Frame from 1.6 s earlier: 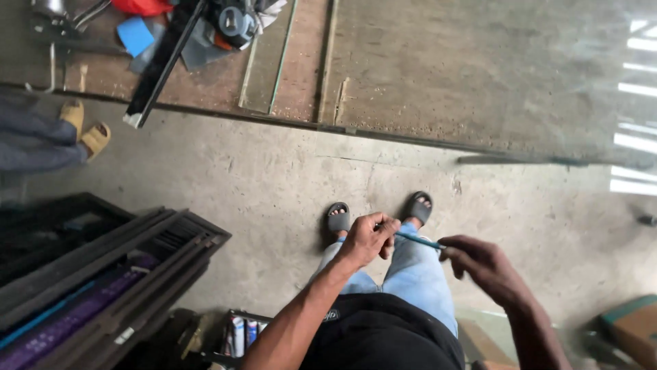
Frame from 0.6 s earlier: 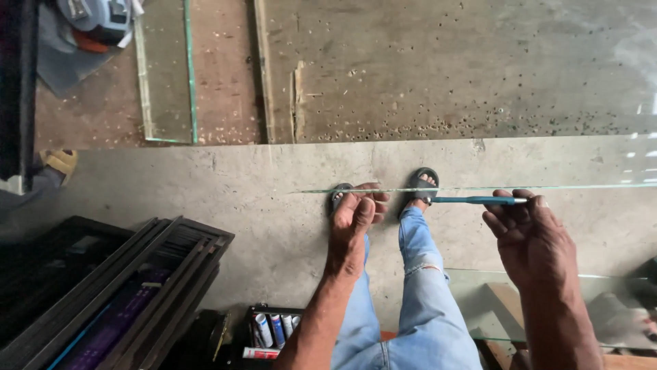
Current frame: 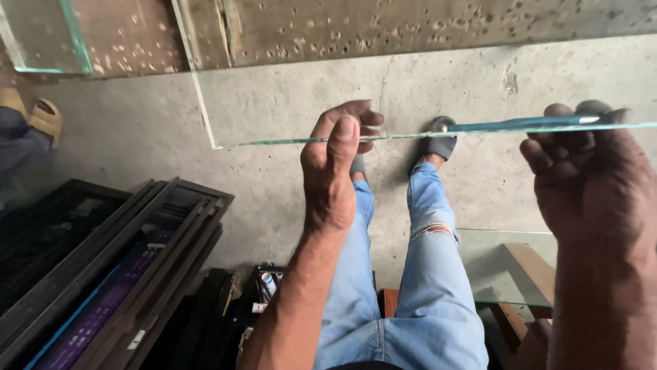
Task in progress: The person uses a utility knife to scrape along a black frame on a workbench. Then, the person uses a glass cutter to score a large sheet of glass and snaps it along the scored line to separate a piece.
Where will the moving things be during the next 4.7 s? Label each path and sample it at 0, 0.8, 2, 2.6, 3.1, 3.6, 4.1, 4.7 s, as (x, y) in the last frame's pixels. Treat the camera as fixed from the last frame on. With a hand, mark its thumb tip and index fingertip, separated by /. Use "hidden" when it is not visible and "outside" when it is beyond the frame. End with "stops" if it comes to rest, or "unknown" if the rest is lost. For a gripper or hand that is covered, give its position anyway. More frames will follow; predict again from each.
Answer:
teal glass cutter: (521, 124) (514, 116) (516, 168) (543, 135) (544, 133) (540, 147) (519, 153) (553, 121)
left hand: (348, 122)/(370, 111) (311, 140)/(344, 123) (439, 208)/(404, 117) (395, 196)/(396, 190) (358, 131)/(383, 131) (246, 122)/(286, 87) (252, 107)/(286, 83) (304, 112)/(331, 97)
right hand: (618, 109)/(587, 112) (585, 121)/(570, 115) (597, 165)/(569, 160) (649, 132)/(614, 132) (652, 131)/(621, 133) (643, 145)/(611, 139) (612, 155)/(585, 149) (655, 115)/(630, 115)

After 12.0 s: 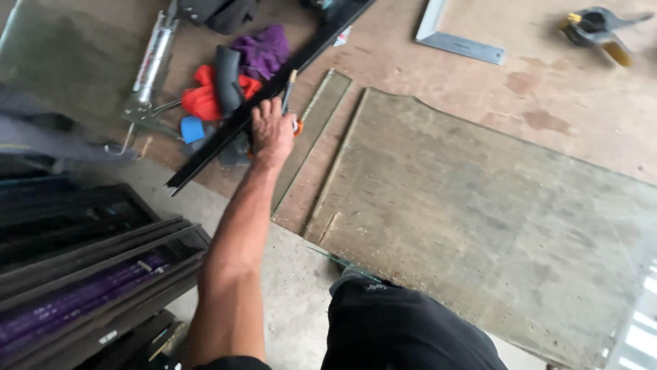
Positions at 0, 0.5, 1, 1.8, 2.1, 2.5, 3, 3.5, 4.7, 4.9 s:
teal glass cutter: hidden hidden hidden outside outside outside (473, 369) (465, 359) (466, 365) (466, 367)
gray, black and orange work glove: (292, 124) (272, 114) (265, 122) (347, 280) (344, 279) (346, 281) (346, 282) (347, 278) (363, 313) (384, 312)
left hand: (291, 123)/(290, 122) (267, 104)/(264, 96) (241, 109)/(230, 93) (333, 247)/(335, 251) (333, 244)/(336, 253) (333, 245)/(339, 255) (331, 248)/(337, 257) (331, 242)/(335, 253) (358, 313)/(361, 302) (383, 312)/(378, 299)

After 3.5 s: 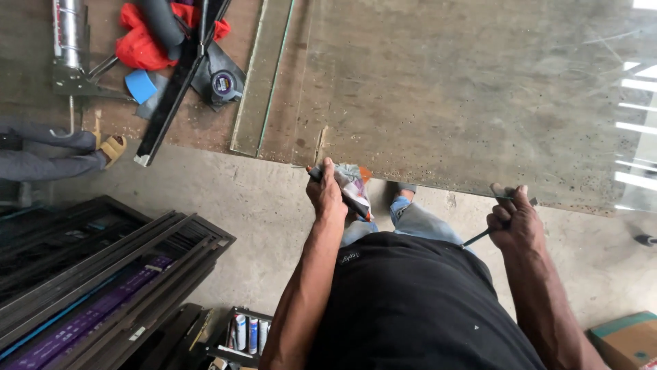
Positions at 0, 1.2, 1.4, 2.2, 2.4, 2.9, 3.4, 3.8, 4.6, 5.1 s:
teal glass cutter: (489, 231) (491, 236) (492, 236) (490, 235) (487, 233) (486, 233) (486, 234) (486, 234) (617, 184) (614, 177)
gray, black and orange work glove: (352, 189) (378, 220) (399, 209) (401, 183) (401, 183) (405, 185) (405, 185) (405, 185) (401, 190) (401, 190)
large glass sheet: (480, 97) (476, 101) (474, 101) (468, 107) (467, 108) (474, 107) (470, 111) (472, 106) (552, 106) (552, 106)
left hand: (325, 159)/(334, 169) (373, 222)/(373, 212) (397, 208)/(390, 202) (395, 185)/(389, 186) (395, 186)/(390, 186) (397, 185)/(396, 190) (396, 184)/(393, 189) (398, 184)/(393, 192) (336, 120)/(314, 92) (337, 119)/(314, 93)
right hand: (523, 184)/(511, 193) (523, 187)/(511, 194) (525, 185)/(512, 193) (522, 185)/(510, 194) (518, 184)/(508, 193) (518, 185)/(508, 193) (517, 185)/(507, 193) (516, 186)/(502, 192) (586, 138)/(580, 133) (581, 147)/(580, 128)

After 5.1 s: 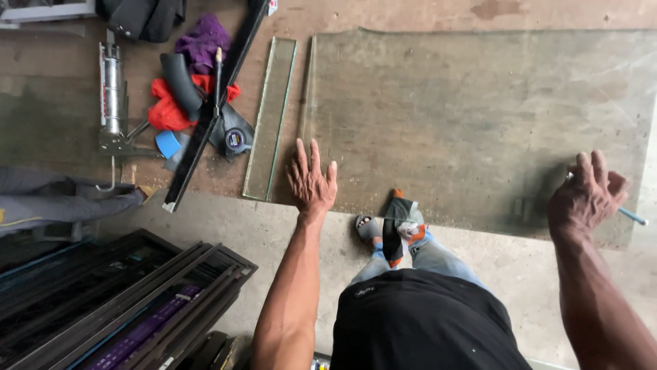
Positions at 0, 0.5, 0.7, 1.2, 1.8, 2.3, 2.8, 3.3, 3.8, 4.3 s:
teal glass cutter: (616, 208) (617, 209) (617, 208) (617, 204) (612, 206) (613, 208) (558, 262) (477, 297) (429, 297) (442, 289)
smaller rectangular glass piece: hidden hidden hidden (358, 124) (356, 129) (351, 125) (333, 123) (312, 150) (318, 146) (312, 131)
left hand: (334, 163)/(312, 141) (334, 163)/(312, 141) (334, 164)/(312, 141) (335, 165)/(312, 141) (355, 168)/(298, 144) (331, 161)/(292, 145) (307, 149)/(293, 154) (286, 170)/(277, 178) (285, 169)/(287, 170) (269, 154)/(272, 157)
right hand: (579, 178)/(574, 159) (581, 183)/(577, 160) (581, 178)/(579, 158) (576, 181)/(581, 157) (565, 170)/(573, 163) (570, 169)/(573, 166) (529, 212)/(529, 204) (479, 286)/(486, 279) (423, 290)/(424, 286) (436, 285)/(434, 285)

